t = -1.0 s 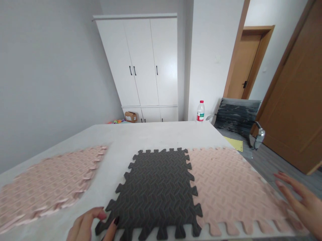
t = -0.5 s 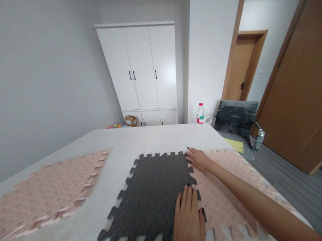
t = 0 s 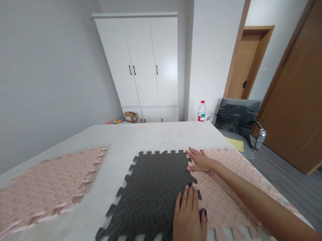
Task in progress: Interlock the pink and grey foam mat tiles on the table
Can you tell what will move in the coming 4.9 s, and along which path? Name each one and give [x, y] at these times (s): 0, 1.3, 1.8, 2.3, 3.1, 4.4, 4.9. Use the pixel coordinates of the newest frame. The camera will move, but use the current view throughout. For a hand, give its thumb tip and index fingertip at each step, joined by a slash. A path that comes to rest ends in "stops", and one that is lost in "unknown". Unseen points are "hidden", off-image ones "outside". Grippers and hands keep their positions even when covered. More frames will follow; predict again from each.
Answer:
pink foam mat tile: [52, 183] [52, 183] hidden hidden [205, 137] [203, 137] [203, 136]
left hand: [198, 212]/[198, 191] [102, 197]/[101, 190] unknown

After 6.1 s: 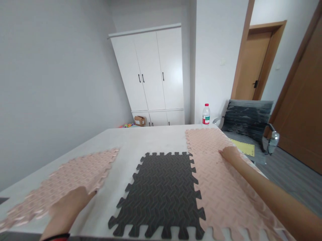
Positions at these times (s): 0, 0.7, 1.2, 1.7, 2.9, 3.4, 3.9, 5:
pink foam mat tile: [116, 150] [144, 129] [170, 139] [167, 140] [167, 140] [167, 139] [167, 139] [164, 139]
right hand: [218, 151]/[226, 154] [219, 151]/[226, 154] [221, 150]/[225, 154] [220, 152]/[222, 154] [194, 142]/[196, 139] [185, 143]/[185, 139] unknown

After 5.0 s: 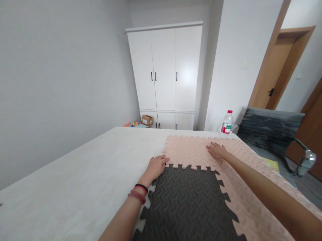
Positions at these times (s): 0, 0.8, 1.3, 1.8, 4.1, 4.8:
left hand: [164, 164]/[170, 160] [165, 164]/[170, 160] [167, 163]/[170, 160] [169, 164]/[170, 160] [189, 166]/[177, 157] [194, 164]/[180, 162]
right hand: [209, 150]/[207, 147] [213, 166]/[211, 158] [202, 169]/[210, 163] [198, 168]/[208, 163] [214, 168]/[212, 158] [210, 163]/[213, 161]

